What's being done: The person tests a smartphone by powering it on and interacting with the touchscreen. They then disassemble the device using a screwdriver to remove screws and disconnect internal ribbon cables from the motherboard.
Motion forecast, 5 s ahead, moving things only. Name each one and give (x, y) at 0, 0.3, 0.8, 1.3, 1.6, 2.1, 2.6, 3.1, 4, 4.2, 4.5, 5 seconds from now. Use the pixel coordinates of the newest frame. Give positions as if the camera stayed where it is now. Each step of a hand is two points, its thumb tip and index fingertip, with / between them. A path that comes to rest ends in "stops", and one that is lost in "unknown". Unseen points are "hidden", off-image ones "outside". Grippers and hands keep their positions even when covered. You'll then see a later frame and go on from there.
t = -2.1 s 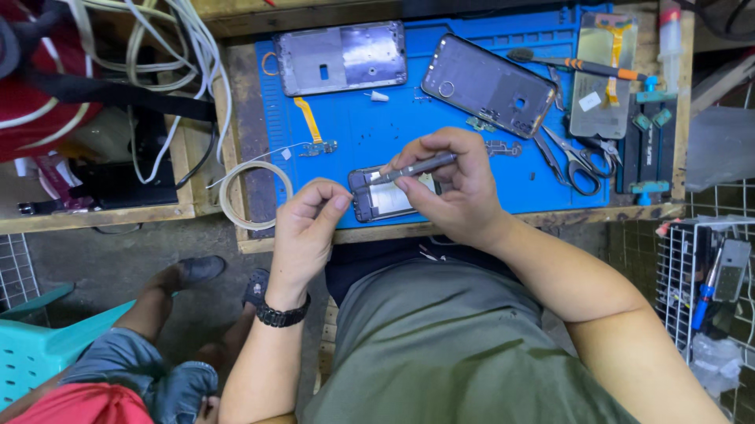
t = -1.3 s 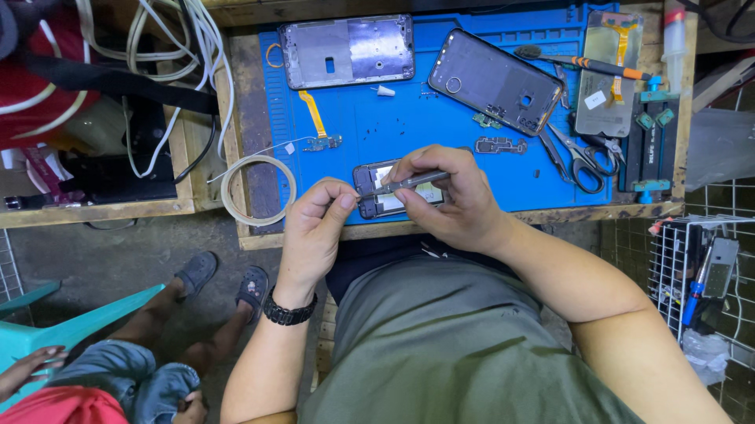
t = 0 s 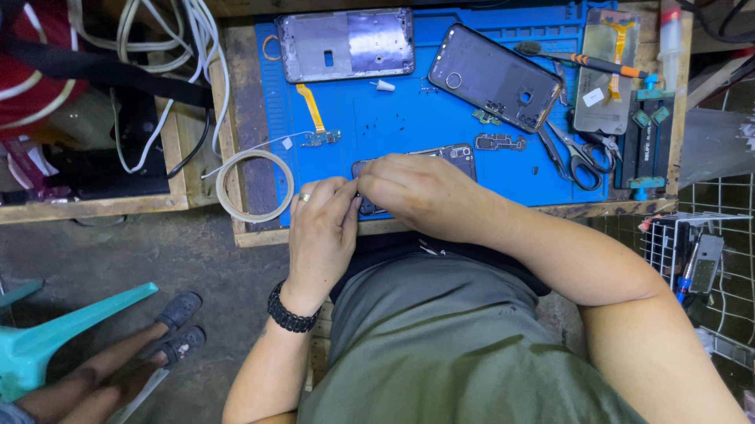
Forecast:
silver precision screwdriver: hidden hidden hidden hidden hidden hidden (456, 141) (454, 145) (431, 163) (431, 165) (423, 170) (392, 196)
opened smartphone with white battery label: (414, 177) (417, 179) (419, 182) (419, 181) (420, 184) (418, 180) (438, 170) stops
left hand: (356, 200)/(359, 181) (387, 237)/(368, 198) (388, 241)/(371, 206) (387, 241)/(377, 212) (384, 240)/(377, 209) (393, 244)/(376, 206) (361, 152)/(356, 133) (356, 161)/(353, 153) (382, 191)/(382, 178) (379, 193)/(379, 179) (378, 195)/(382, 184) (372, 219)/(380, 190)
right hand: (378, 203)/(369, 189) (368, 205)/(367, 189) (375, 203)/(378, 191) (373, 202)/(378, 185) (370, 216)/(377, 191) (383, 190)/(368, 177) (459, 150)/(462, 137) (444, 160)/(475, 120) (422, 181)/(451, 135) (424, 181)/(453, 136) (417, 186)/(437, 139) (401, 212)/(400, 190)

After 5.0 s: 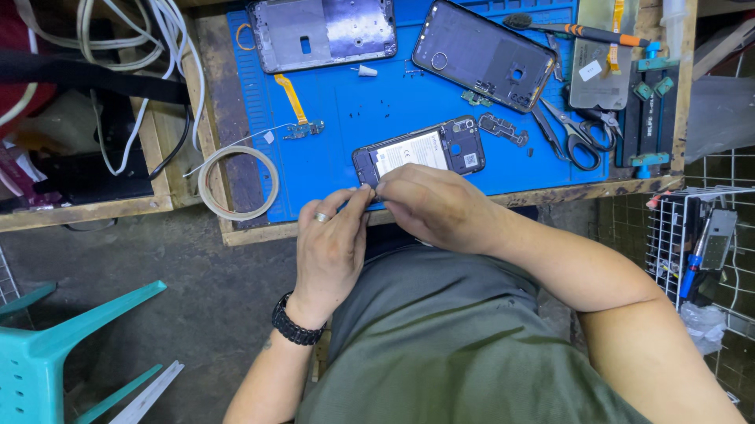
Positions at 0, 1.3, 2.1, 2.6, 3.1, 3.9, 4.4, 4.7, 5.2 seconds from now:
silver precision screwdriver: (377, 193) hidden hidden hidden (412, 185) (445, 165) (439, 194) (433, 196) (419, 200)
left hand: (363, 216)/(367, 186) (288, 246)/(264, 223) (301, 224)/(285, 201) (292, 200)/(284, 185) (354, 126)/(356, 123) (362, 155)/(353, 156) (380, 211)/(381, 211) stops
right hand: (390, 208)/(383, 188) (388, 221)/(397, 212) (386, 235)/(387, 227) (383, 235)/(383, 224) (431, 201)/(426, 189) (453, 170)/(462, 162) (436, 209)/(470, 167) (430, 211)/(461, 172) (421, 214)/(438, 177)

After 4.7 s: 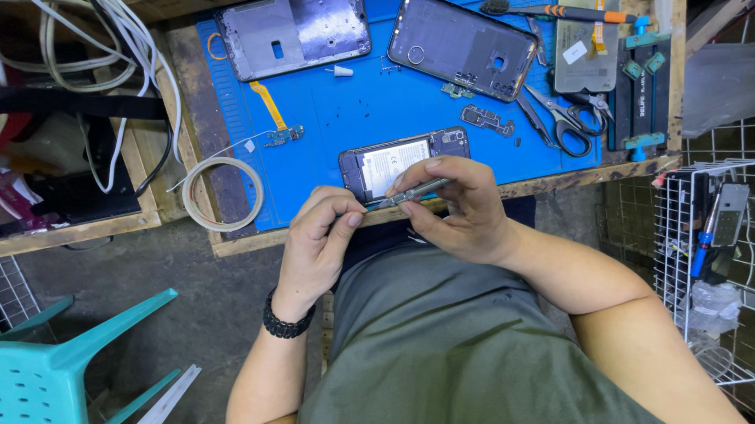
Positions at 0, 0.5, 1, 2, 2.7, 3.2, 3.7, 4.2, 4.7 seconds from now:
silver precision screwdriver: (408, 194) (394, 199) (374, 197) hidden hidden hidden (388, 175) (434, 141) (416, 158)
left hand: (359, 214)/(359, 213) (361, 212)/(359, 208) (352, 221)/(362, 195) (352, 222)/(341, 185) (355, 221)/(342, 186) (352, 223)/(342, 186) (320, 133)/(318, 119) (324, 133)/(324, 131) (352, 167)/(350, 158)
right hand: (408, 208)/(433, 168) (399, 212)/(409, 175) (383, 211)/(383, 194) (377, 221)/(376, 211) (370, 218)/(383, 207) (377, 216)/(381, 208) (405, 187)/(405, 176) (445, 149)/(452, 143) (416, 167)/(440, 134)

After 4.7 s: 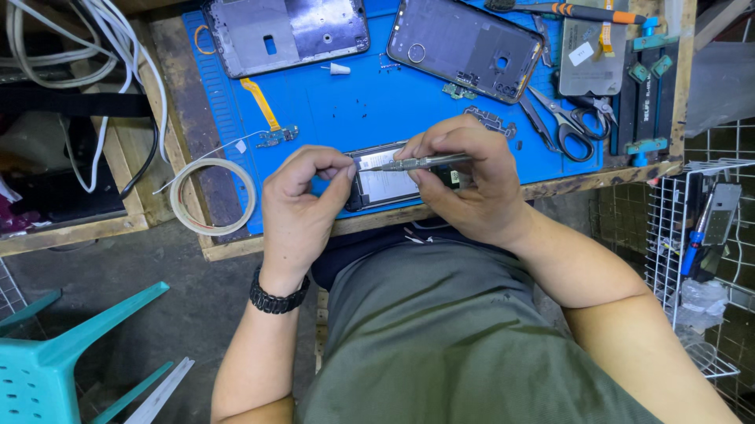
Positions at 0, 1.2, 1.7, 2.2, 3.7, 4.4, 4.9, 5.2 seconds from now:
silver precision screwdriver: (415, 164) (386, 181) (359, 177) hidden hidden (378, 151) (452, 119) (422, 138)
left hand: (350, 171)/(348, 162) (352, 193)/(352, 174) (348, 204)/(350, 169) (348, 200)/(349, 167) (320, 122)/(319, 105) (340, 120)/(335, 117) (344, 143)/(333, 143) (347, 174)/(351, 179)
right hand: (415, 173)/(440, 141) (388, 193)/(395, 158) (369, 189)/(362, 172) (371, 199)/(363, 188) (354, 191)/(373, 178) (391, 163)/(394, 149) (448, 129)/(484, 101) (414, 157)/(463, 92)

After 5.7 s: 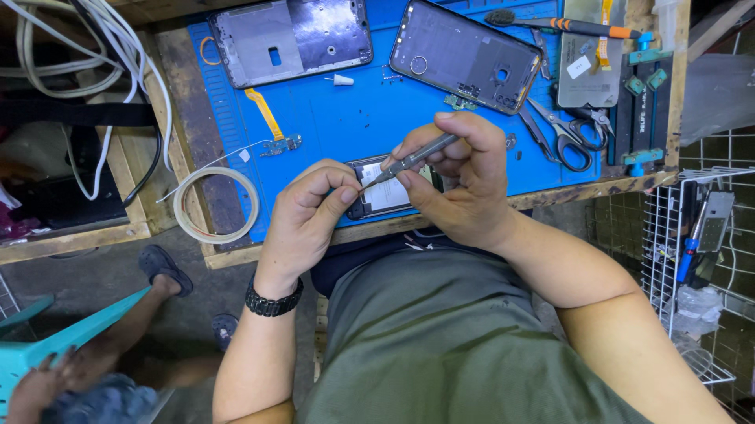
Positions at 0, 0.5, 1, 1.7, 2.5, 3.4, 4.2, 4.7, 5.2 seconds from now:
silver precision screwdriver: (412, 159) (384, 148) (356, 161) hidden hidden hidden hidden (567, 37) (582, 35)
left hand: (355, 188)/(358, 193) (341, 176)/(339, 175) (319, 186)/(336, 165) (322, 189)/(334, 169) (307, 183)/(313, 169) (310, 186)/(316, 171) (310, 186)/(315, 170) (356, 152)/(355, 129) (387, 92)/(388, 81)
right hand: (406, 175)/(444, 119) (377, 166)/(401, 108) (352, 167)/(346, 136) (341, 193)/(352, 181) (343, 175)/(346, 169) (344, 187)/(341, 177) (344, 190)/(341, 177) (557, 33)/(602, 13) (576, 36)/(637, 20)

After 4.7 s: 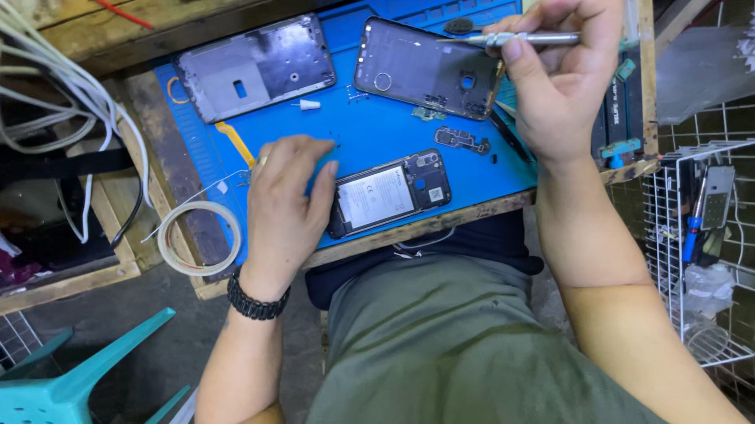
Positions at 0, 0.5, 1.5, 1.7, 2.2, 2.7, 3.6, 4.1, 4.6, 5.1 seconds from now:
silver precision screwdriver: (513, 40) (529, 37) (500, 49) (495, 56) (491, 60) (418, 154) (367, 183) (366, 185) (362, 191) (350, 208)
left hand: (330, 169)/(327, 147) (356, 108)/(355, 98) (313, 151)/(311, 143) (314, 150)/(309, 143) (312, 150)/(307, 148) (308, 200)/(305, 191) (321, 220)/(313, 198) (323, 220)/(318, 206) (327, 221)/(322, 207) (335, 224)/(332, 210)
right hand: (504, 38)/(542, 15) (524, 38)/(577, 17) (492, 56)/(537, 31) (487, 57)/(534, 33) (484, 60)/(530, 32) (406, 164)/(437, 120) (366, 196)/(377, 153) (363, 197)/(371, 154) (366, 201)/(360, 160) (352, 218)/(340, 190)

